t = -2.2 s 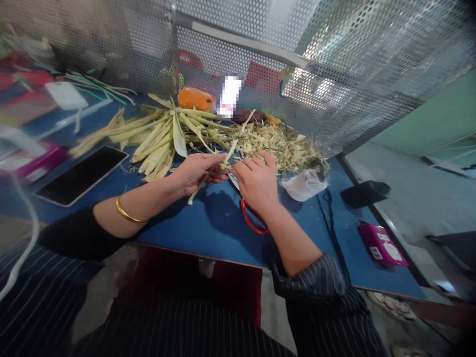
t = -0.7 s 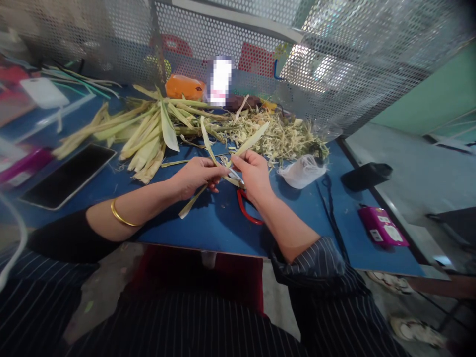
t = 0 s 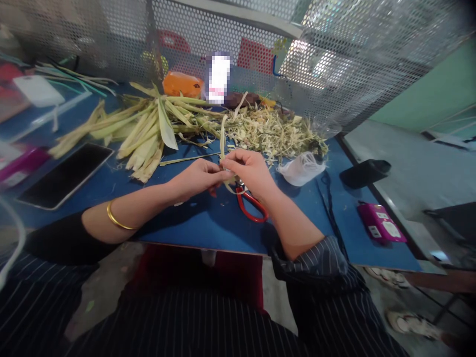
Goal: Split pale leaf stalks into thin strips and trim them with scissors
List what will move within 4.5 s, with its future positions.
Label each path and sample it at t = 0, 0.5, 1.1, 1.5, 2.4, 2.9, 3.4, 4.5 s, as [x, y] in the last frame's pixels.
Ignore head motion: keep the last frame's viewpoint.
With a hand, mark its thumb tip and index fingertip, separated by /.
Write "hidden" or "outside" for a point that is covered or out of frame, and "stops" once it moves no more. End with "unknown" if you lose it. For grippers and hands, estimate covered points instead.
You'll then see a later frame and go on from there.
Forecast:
knotted pale leaf strips: [225, 173] [227, 175] [227, 165] [219, 154] [217, 155] [219, 156] [226, 168] [218, 154]
left hand: [237, 177]/[222, 189] [236, 180]/[227, 189] [232, 169]/[226, 181] [225, 154]/[226, 157] [224, 157]/[218, 163] [223, 149]/[217, 165] [232, 171]/[219, 181] [223, 149]/[225, 156]
right hand: [222, 161]/[225, 167] [228, 152]/[229, 161] [225, 156]/[229, 163] [220, 160]/[223, 170] [224, 158]/[226, 167] [231, 148]/[228, 163] [226, 154]/[228, 159] [217, 162]/[216, 167]

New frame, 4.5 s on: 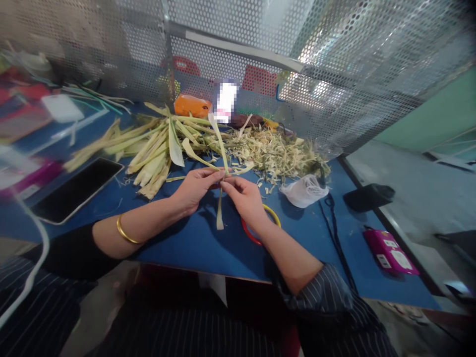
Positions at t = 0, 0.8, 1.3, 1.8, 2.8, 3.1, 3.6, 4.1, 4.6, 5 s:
knotted pale leaf strips: [224, 176] [227, 177] [230, 188] [231, 193] [224, 174] [227, 182] [228, 179] [226, 174] [226, 181] [229, 190]
left hand: [230, 172]/[231, 177] [230, 175]/[226, 182] [239, 194]/[231, 201] [239, 203]/[231, 208] [227, 171]/[228, 176] [230, 178]/[224, 187] [230, 178]/[230, 183] [225, 167]/[227, 176] [231, 180]/[225, 188] [235, 190]/[230, 195]
right hand: [223, 183]/[222, 187] [227, 182]/[231, 194] [230, 179]/[231, 185] [231, 180]/[232, 187] [238, 175]/[240, 182] [229, 187]/[232, 196] [225, 186]/[224, 190] [237, 173]/[233, 177] [233, 176]/[235, 188] [235, 174]/[235, 183]

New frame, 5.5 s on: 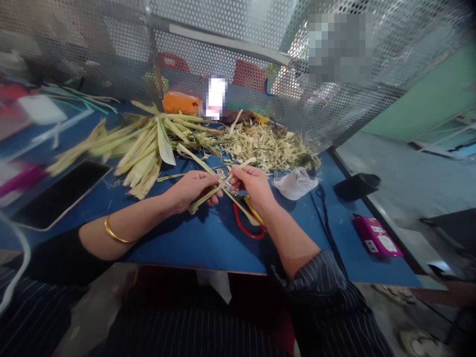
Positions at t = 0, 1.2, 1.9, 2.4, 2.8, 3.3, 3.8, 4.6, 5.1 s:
knotted pale leaf strips: [222, 184] [211, 177] [208, 173] [212, 172] [213, 175] [218, 180] [206, 169] [222, 183] [211, 171]
left hand: [225, 178]/[221, 193] [215, 180]/[216, 182] [216, 167]/[215, 170] [223, 176]/[221, 176] [225, 180]/[223, 179] [225, 180]/[224, 179] [212, 165]/[209, 168] [226, 193]/[222, 196] [220, 172]/[217, 174]
right hand: [230, 164]/[230, 177] [216, 185]/[213, 182] [218, 187]/[211, 184] [209, 191]/[206, 192] [209, 192]/[206, 194] [226, 172]/[228, 178] [218, 181]/[209, 178] [225, 174]/[228, 181] [218, 181]/[221, 186]

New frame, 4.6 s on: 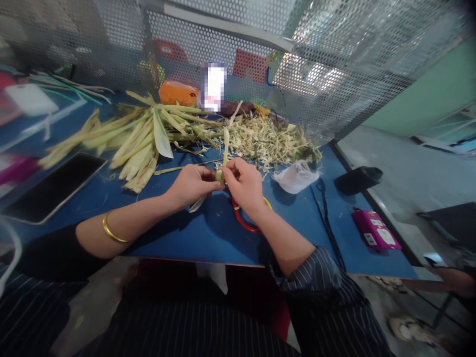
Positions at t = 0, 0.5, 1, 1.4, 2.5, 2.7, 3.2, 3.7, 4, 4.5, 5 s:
knotted pale leaf strips: [220, 176] [209, 164] [214, 163] [214, 164] [219, 178] [220, 181] [224, 188] [224, 200] [226, 197] [218, 182] [212, 171]
left hand: [224, 186]/[220, 189] [218, 165]/[215, 167] [219, 168]/[211, 164] [218, 170]/[207, 163] [221, 183]/[218, 177] [219, 187]/[217, 177] [223, 196]/[221, 197] [223, 208]/[220, 213] [229, 208]/[220, 213] [226, 189]/[218, 194] [220, 177]/[214, 181]
right hand: [223, 167]/[226, 174] [216, 174]/[219, 179] [232, 156]/[227, 163] [239, 152]/[232, 153] [224, 167]/[224, 180] [222, 175]/[224, 183] [226, 168]/[227, 174] [238, 159]/[238, 165] [234, 162]/[234, 166] [229, 161]/[228, 163] [214, 181]/[210, 181]

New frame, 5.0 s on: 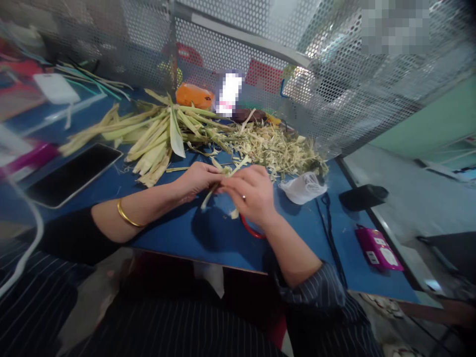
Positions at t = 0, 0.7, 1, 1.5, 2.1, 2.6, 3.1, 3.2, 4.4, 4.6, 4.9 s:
knotted pale leaf strips: [225, 174] [224, 173] [223, 172] [227, 170] [231, 185] [229, 187] [233, 196] [233, 195] [227, 167] [229, 170] [227, 171]
left hand: [231, 180]/[225, 184] [230, 173]/[227, 175] [228, 169]/[227, 170] [230, 173]/[226, 174] [238, 183]/[227, 191] [238, 194]/[222, 202] [237, 205]/[232, 212] [238, 203]/[233, 210] [232, 169]/[231, 169] [235, 174]/[226, 178] [233, 173]/[225, 178]
right hand: [226, 184]/[222, 183] [216, 201]/[214, 205] [227, 183]/[225, 174] [229, 181]/[233, 193] [236, 169]/[236, 177] [235, 172]/[238, 175] [232, 172]/[230, 179] [236, 169]/[233, 175] [232, 176]/[234, 180] [230, 179]/[234, 192] [232, 183]/[234, 196]

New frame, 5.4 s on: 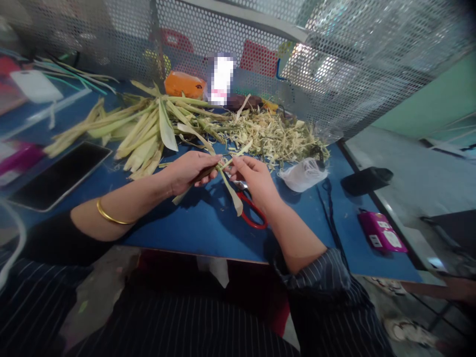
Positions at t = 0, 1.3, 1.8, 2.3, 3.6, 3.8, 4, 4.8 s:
knotted pale leaf strips: [221, 164] [223, 159] [224, 159] [222, 162] [221, 171] [223, 175] [224, 178] [225, 187]
left hand: [228, 159]/[218, 173] [228, 160]/[229, 165] [231, 163]/[231, 160] [227, 164]/[228, 160] [228, 163]/[224, 174] [232, 176]/[226, 181] [232, 179]/[226, 185] [230, 192]/[220, 200]
right hand: [232, 158]/[231, 172] [223, 174]/[223, 178] [216, 175]/[220, 186] [216, 180]/[220, 191] [233, 157]/[233, 164] [232, 160]/[232, 167] [233, 159]/[233, 166] [226, 169]/[233, 178]

